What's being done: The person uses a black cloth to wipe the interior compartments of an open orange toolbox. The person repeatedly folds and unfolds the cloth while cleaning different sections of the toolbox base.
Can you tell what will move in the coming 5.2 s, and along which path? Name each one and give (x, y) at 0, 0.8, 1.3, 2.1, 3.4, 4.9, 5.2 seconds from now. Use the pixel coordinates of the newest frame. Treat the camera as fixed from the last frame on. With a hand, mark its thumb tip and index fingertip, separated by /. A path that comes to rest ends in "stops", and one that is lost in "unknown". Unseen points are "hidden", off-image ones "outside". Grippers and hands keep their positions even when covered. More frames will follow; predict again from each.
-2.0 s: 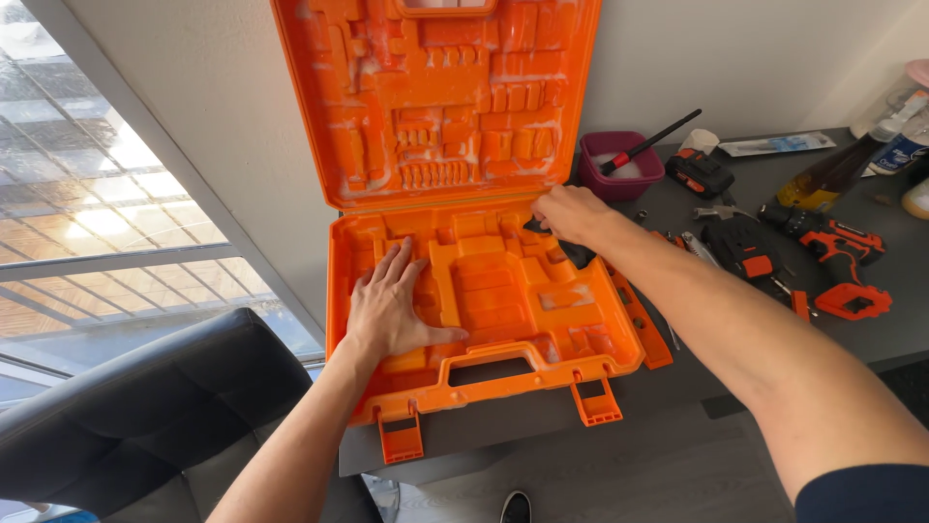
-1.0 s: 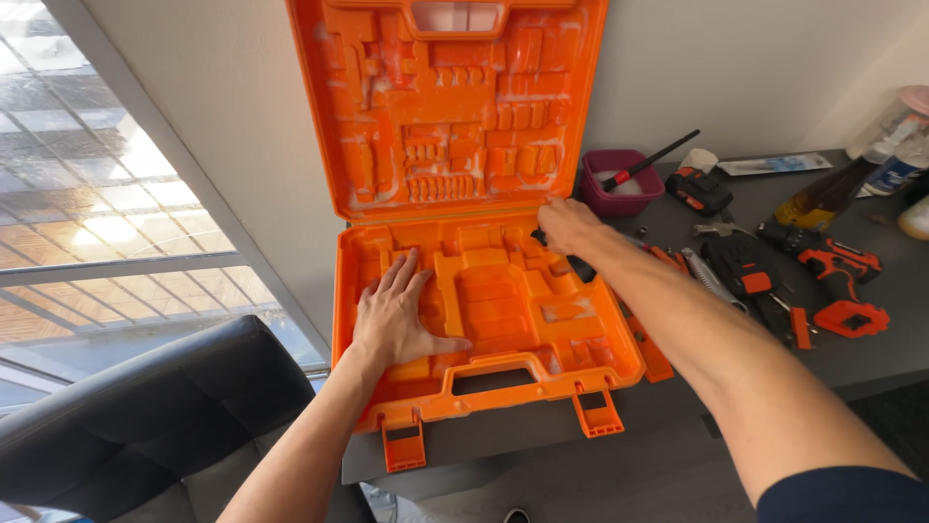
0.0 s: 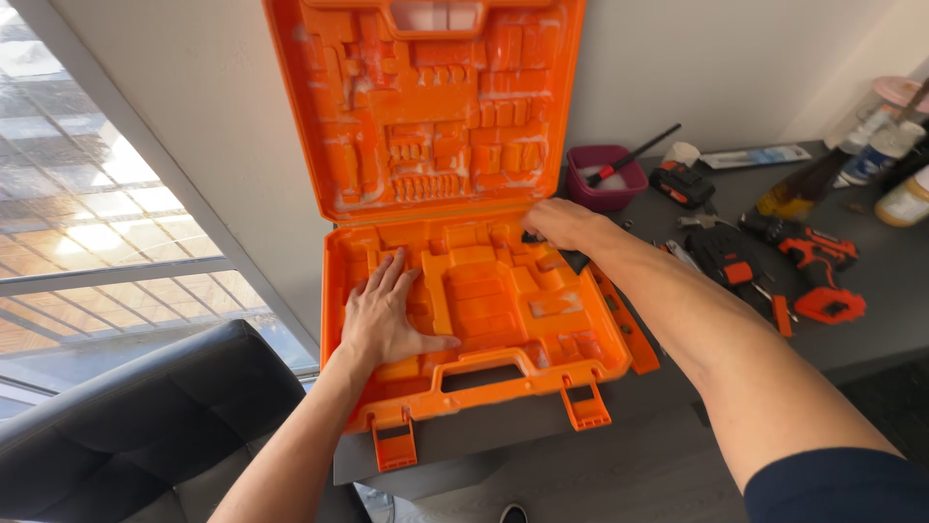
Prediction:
black cloth: (563, 251) (577, 244) (585, 263) (596, 259) (550, 257) stops
right hand: (541, 234)/(553, 235) (547, 224)/(541, 234) (566, 257)/(567, 229) (578, 229)/(572, 231) (559, 265)/(549, 253) (547, 254)/(542, 252) (567, 264)/(553, 261)

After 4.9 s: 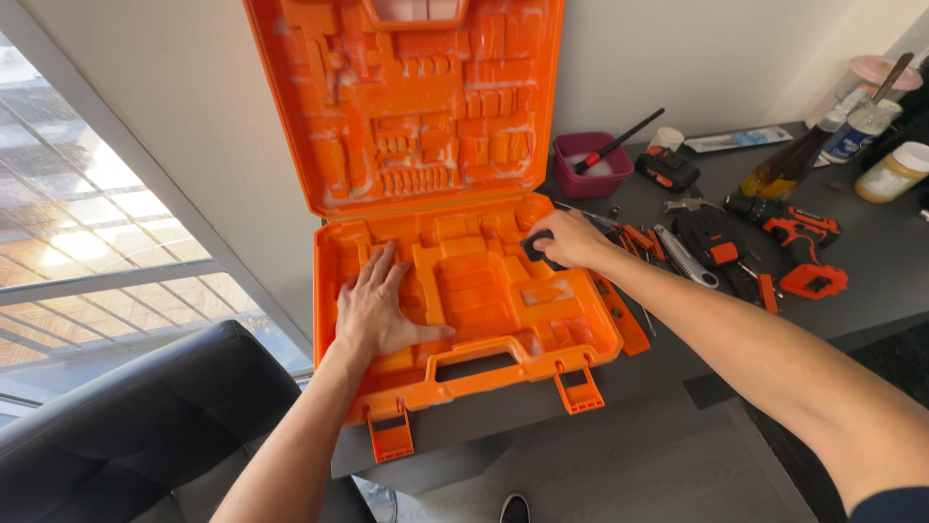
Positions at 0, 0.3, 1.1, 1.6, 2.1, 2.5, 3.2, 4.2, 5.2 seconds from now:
black cloth: (539, 247) (535, 252) (531, 250) (532, 246) (547, 188) (496, 216) (493, 220) (467, 214) (483, 222)
right hand: (534, 244)/(529, 242) (554, 254)/(541, 251) (538, 257)/(524, 257) (529, 240)/(529, 236) (534, 167)/(547, 167) (488, 237)/(485, 218) (498, 230)/(493, 222) (466, 216)/(458, 203) (489, 218)/(478, 211)

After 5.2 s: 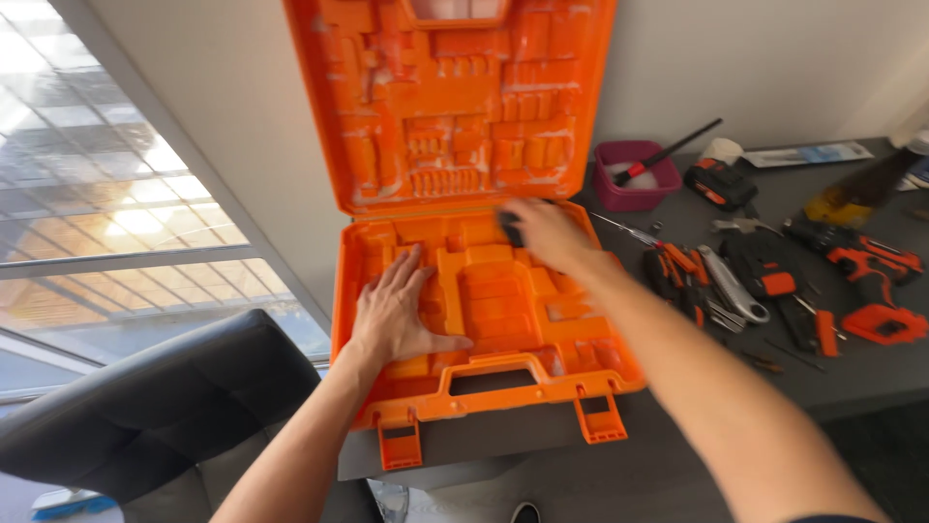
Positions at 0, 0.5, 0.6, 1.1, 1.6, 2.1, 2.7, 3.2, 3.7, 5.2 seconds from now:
black cloth: (512, 227) (496, 197) (466, 190) (448, 235) (432, 231) (437, 228) (445, 230) (499, 192) (362, 226) (381, 225)
right hand: (519, 223)/(508, 215) (509, 172)/(507, 161) (478, 175)/(480, 160) (446, 275)/(457, 249) (461, 249)/(464, 248) (448, 246)/(451, 228) (460, 225)/(464, 240) (521, 150)/(514, 173) (376, 246)/(361, 241) (423, 254)/(383, 241)

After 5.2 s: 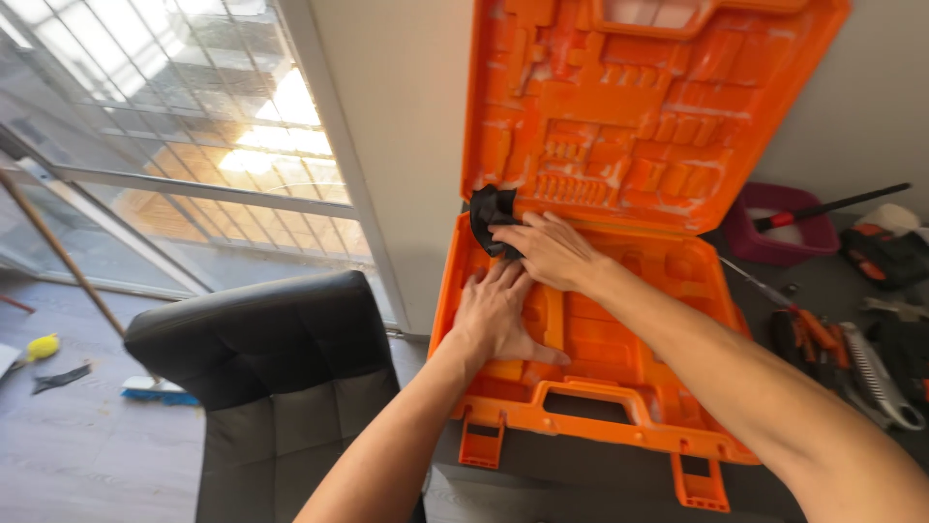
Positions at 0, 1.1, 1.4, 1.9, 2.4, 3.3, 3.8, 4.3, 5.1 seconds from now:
black cloth: (493, 219) (479, 210) (564, 200) (724, 299) (643, 288) (757, 303) (705, 327) stops
left hand: (565, 365)/(536, 275) (569, 365)/(535, 277) (574, 368)/(543, 278) (583, 341)/(541, 268) (652, 271)/(623, 234) (612, 354)/(589, 277) (613, 346)/(576, 265) (617, 344)/(582, 265) (581, 316)/(577, 264)
right hand: (527, 258)/(491, 236) (500, 238)/(472, 221) (586, 238)/(568, 222) (730, 277)/(727, 277) (672, 250)/(656, 244) (751, 315)/(752, 287) (693, 377)/(681, 358) (684, 374)/(667, 366) (712, 369)/(718, 370)

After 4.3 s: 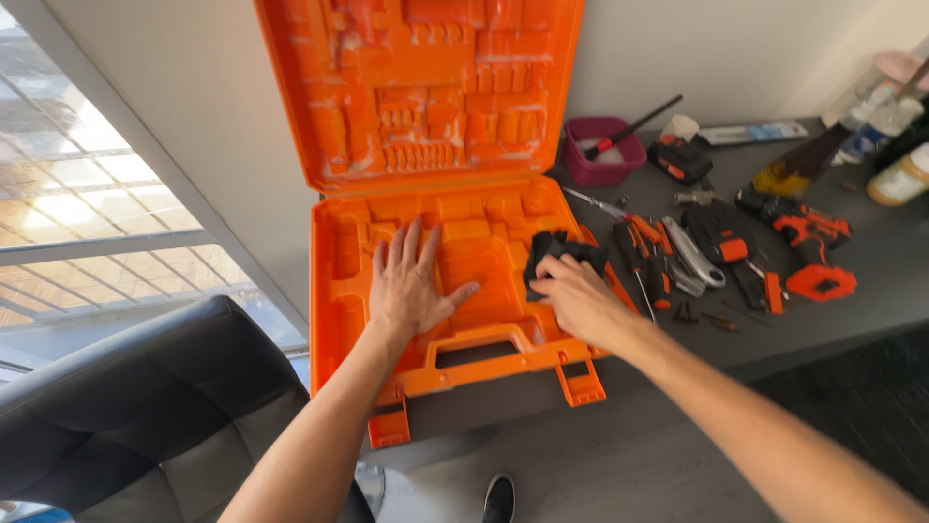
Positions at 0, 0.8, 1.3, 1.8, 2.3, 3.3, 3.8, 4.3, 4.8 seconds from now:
black cloth: (560, 257) (561, 252) (544, 259) (554, 254) (542, 280) (513, 303) (507, 320) (550, 334) (520, 308)
left hand: (480, 290)/(436, 228) (446, 275)/(432, 229) stops
right hand: (552, 300)/(539, 298) (569, 288)/(575, 288) (552, 277)/(557, 286) (568, 282)/(571, 280) (552, 317)/(539, 315) (533, 326)/(527, 329) (510, 308)/(530, 338) (550, 339)/(562, 340) (544, 327)/(538, 333)

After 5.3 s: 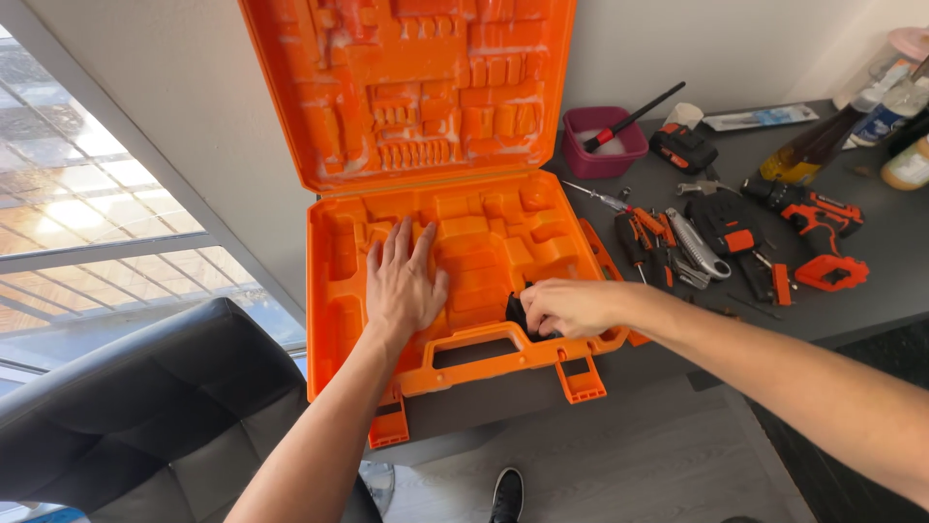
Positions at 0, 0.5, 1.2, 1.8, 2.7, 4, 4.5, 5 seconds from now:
black cloth: (520, 312) (511, 309) (455, 305) (456, 304) (455, 284) (524, 293) (537, 286) (556, 287)
left hand: (438, 275)/(431, 227) (439, 275)/(432, 228) (439, 261)/(429, 225) (436, 257)/(435, 223) (428, 257)/(429, 222) (435, 265)/(430, 226) stops
right hand: (540, 330)/(547, 337) (532, 333)/(539, 334) (450, 321)/(454, 316) (456, 321)/(467, 311) (440, 282)/(442, 277) (523, 307)/(522, 284) (551, 289)/(535, 277) (576, 296)/(561, 273)

